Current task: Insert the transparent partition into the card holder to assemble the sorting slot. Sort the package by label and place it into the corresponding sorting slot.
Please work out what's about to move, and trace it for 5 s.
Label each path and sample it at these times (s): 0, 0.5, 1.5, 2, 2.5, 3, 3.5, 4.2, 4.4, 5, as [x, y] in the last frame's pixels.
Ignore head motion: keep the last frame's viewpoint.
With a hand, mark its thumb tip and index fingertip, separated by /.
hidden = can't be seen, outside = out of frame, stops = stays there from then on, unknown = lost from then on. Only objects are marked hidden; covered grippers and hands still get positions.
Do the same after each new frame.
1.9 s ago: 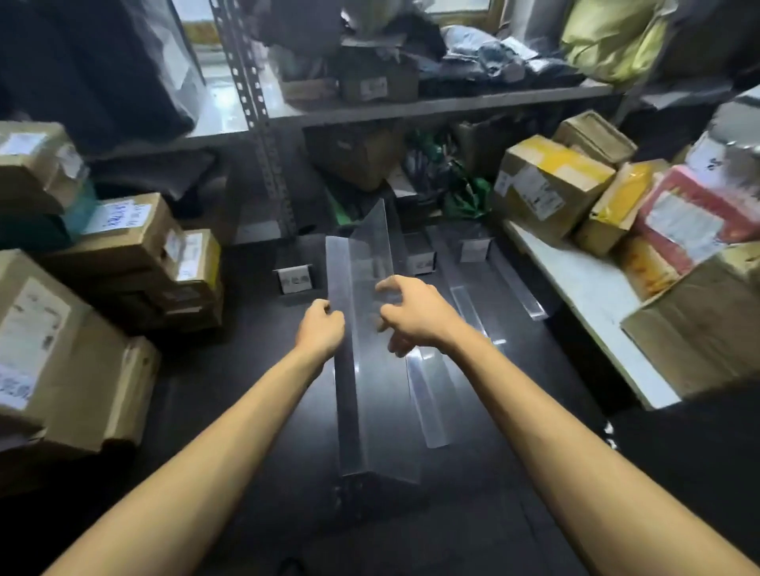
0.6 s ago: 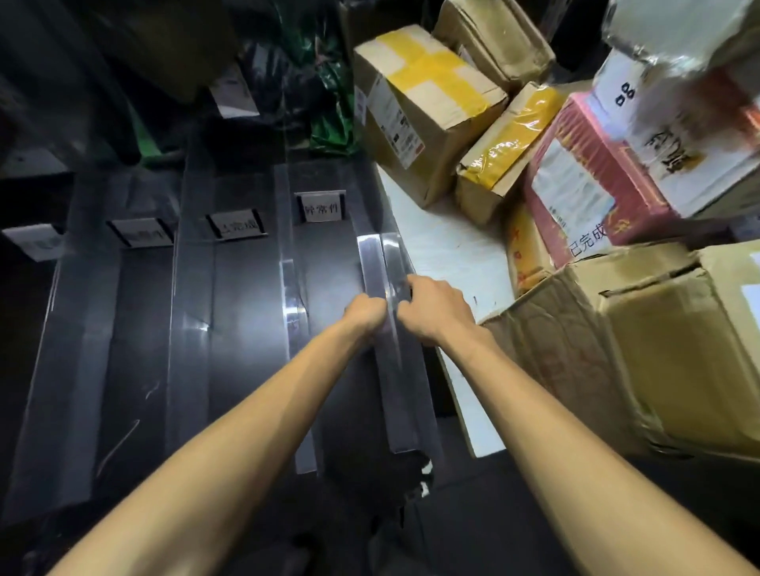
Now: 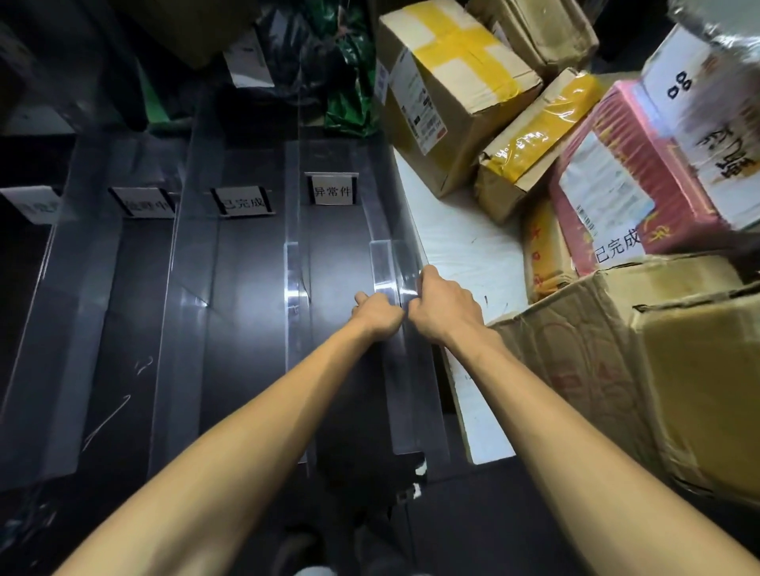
transparent plastic partition: [407, 347] [408, 342] [406, 339] [403, 340] [278, 394] stops
left hand: [389, 314]/[390, 317] [394, 308]/[399, 308] [397, 304]/[396, 302] [399, 280]/[398, 277] [91, 215]/[141, 194] unknown
right hand: [419, 300]/[425, 288] [419, 283]/[444, 268] [416, 277]/[416, 284] [414, 266]/[423, 258] [60, 163]/[77, 190] unknown

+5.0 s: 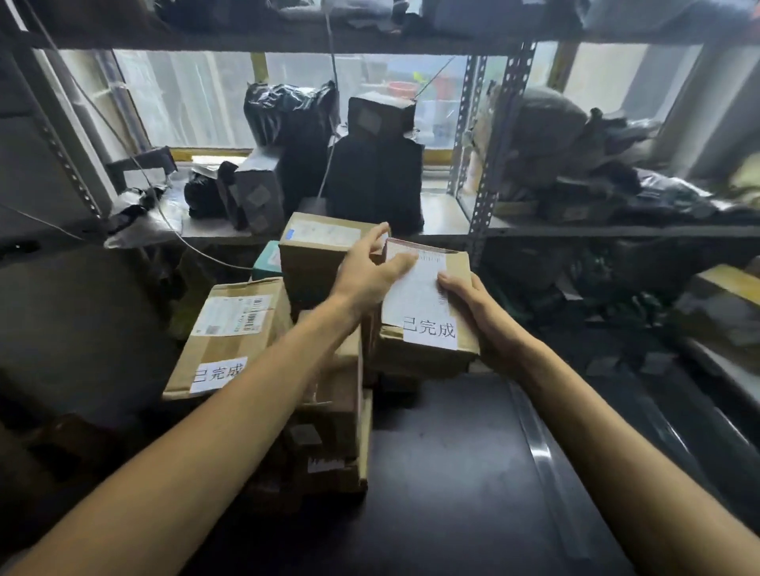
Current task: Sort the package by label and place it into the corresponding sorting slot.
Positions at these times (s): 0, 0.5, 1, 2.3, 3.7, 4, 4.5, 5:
small brown box with large white label: [425, 306] [686, 380] [749, 388] [636, 392] stops
left hand: [415, 253]/[393, 228] [694, 335]/[666, 330] [754, 342]/[741, 354] [639, 368]/[608, 349] [528, 332]/[542, 316] [384, 360]/[403, 340] [222, 316]/[245, 305] [216, 310]/[212, 309]
right hand: [433, 278]/[427, 272] [713, 344]/[707, 332] outside/[752, 348] [647, 370]/[648, 356] [584, 299]/[567, 303] [437, 336]/[413, 335] [267, 317]/[260, 315] [255, 294]/[268, 286]

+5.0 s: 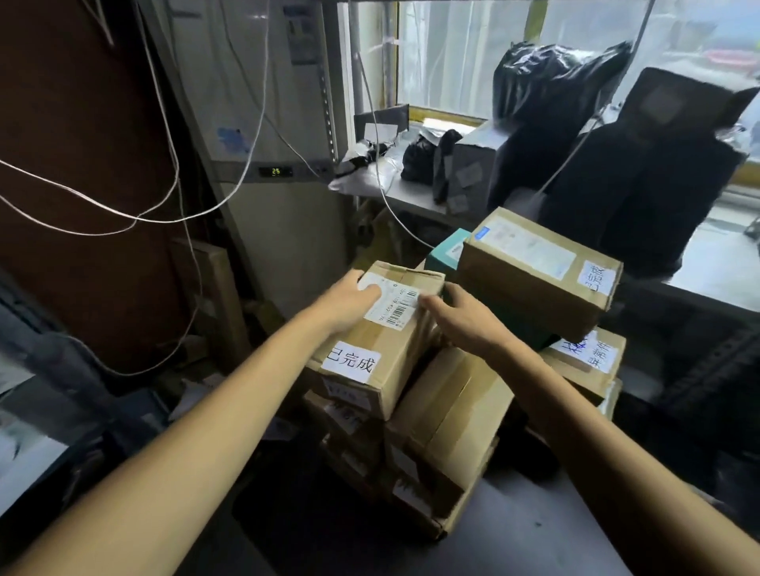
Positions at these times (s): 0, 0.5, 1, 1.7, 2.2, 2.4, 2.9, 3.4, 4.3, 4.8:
long taped cardboard box with two labels: [378, 333] [405, 310] [550, 334] hidden hidden hidden outside outside outside outside
left hand: [376, 289]/[375, 284] [395, 251]/[403, 260] [534, 260]/[538, 271] unknown
right hand: [417, 289]/[436, 282] [427, 252]/[449, 233] [605, 287]/[637, 282] unknown

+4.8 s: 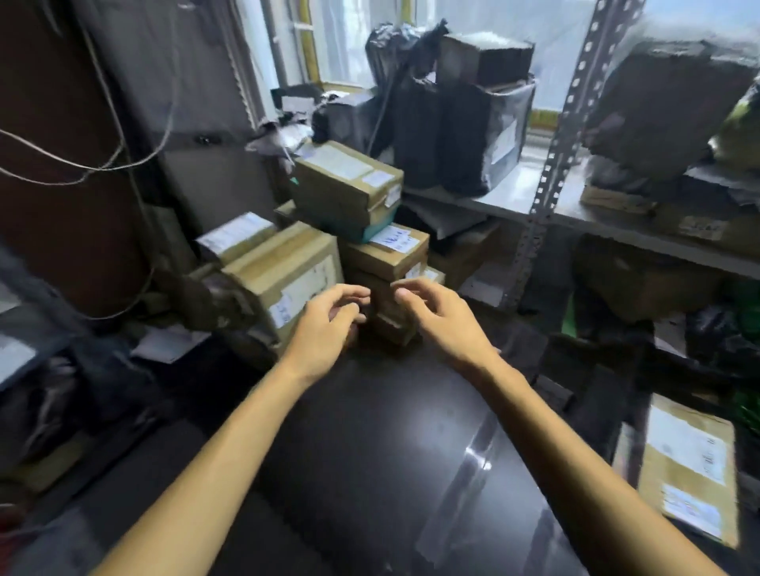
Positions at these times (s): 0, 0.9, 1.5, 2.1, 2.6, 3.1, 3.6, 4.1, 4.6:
small cardboard box covered by shipping label: [237, 241] [237, 241] [237, 235] [235, 186] [280, 236] [385, 282] [494, 315] [665, 409] outside
left hand: [352, 306]/[373, 295] [193, 211]/[209, 209] [243, 215]/[250, 224] [228, 164]/[252, 176] [286, 191]/[326, 181] [387, 202]/[415, 224] [470, 296]/[513, 305] [653, 384]/[687, 402] outside
right hand: [399, 291]/[389, 291] [204, 236]/[228, 212] [216, 243]/[239, 192] [232, 161]/[278, 159] [313, 204]/[291, 221] [408, 277]/[410, 257] [531, 324]/[543, 307] [736, 438]/[739, 422] outside

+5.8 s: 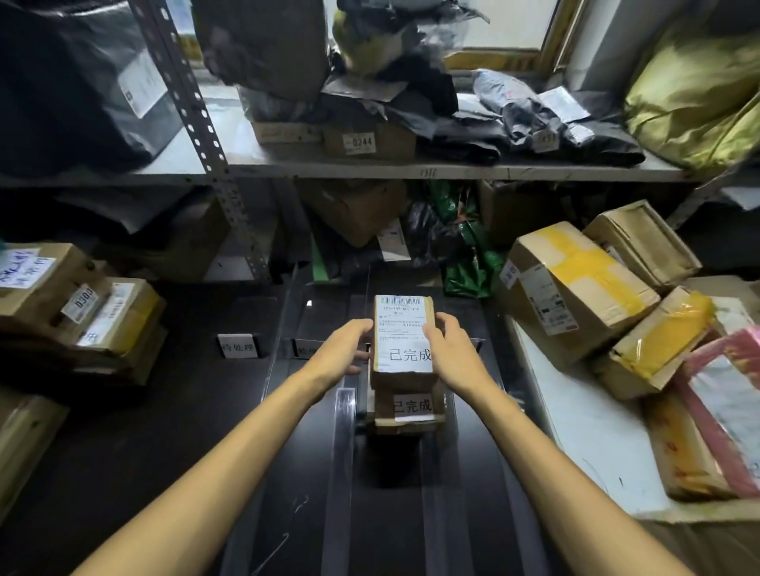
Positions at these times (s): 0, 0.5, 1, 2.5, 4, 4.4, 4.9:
left hand: [369, 318]/[383, 321] [297, 330]/[310, 323] outside outside outside outside [214, 444]/[252, 446]
right hand: [426, 321]/[432, 311] [348, 323]/[337, 326] outside outside outside outside outside/[364, 567]

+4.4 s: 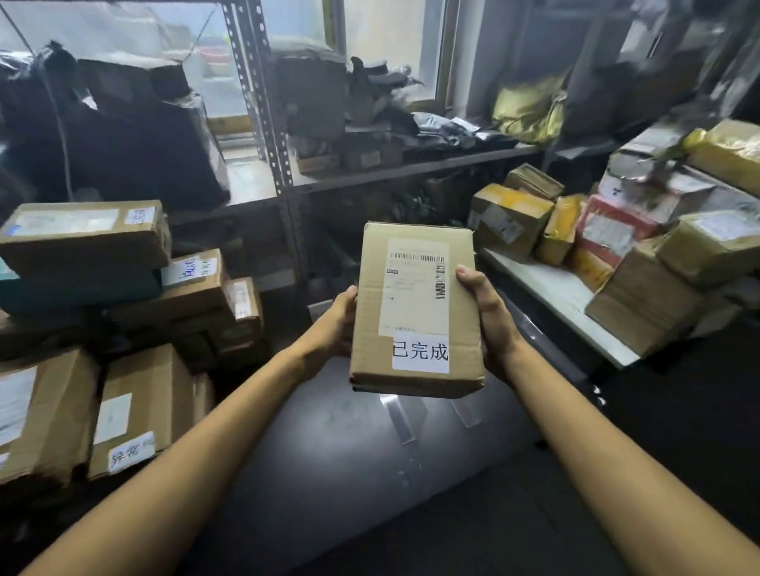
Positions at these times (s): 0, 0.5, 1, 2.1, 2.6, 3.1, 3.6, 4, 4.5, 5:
large cardboard box with pale shipping label: [417, 309] [500, 294] [517, 298] [517, 331] [506, 329] [495, 329] [514, 317] [531, 307] hidden hidden
left hand: [360, 286]/[389, 296] [423, 262]/[432, 268] [440, 269]/[455, 266] [494, 318]/[468, 294] [487, 326]/[466, 290] [495, 354]/[475, 315] [488, 319]/[467, 293] [420, 311]/[402, 292] [188, 451]/[181, 426] outside
right hand: [460, 272]/[437, 275] [531, 258]/[512, 261] [534, 263]/[516, 276] [511, 316]/[507, 283] [501, 314]/[487, 290] [496, 344]/[478, 314] [487, 316]/[469, 307] [429, 270]/[410, 272] [221, 358]/[195, 353] [43, 408]/[43, 402]

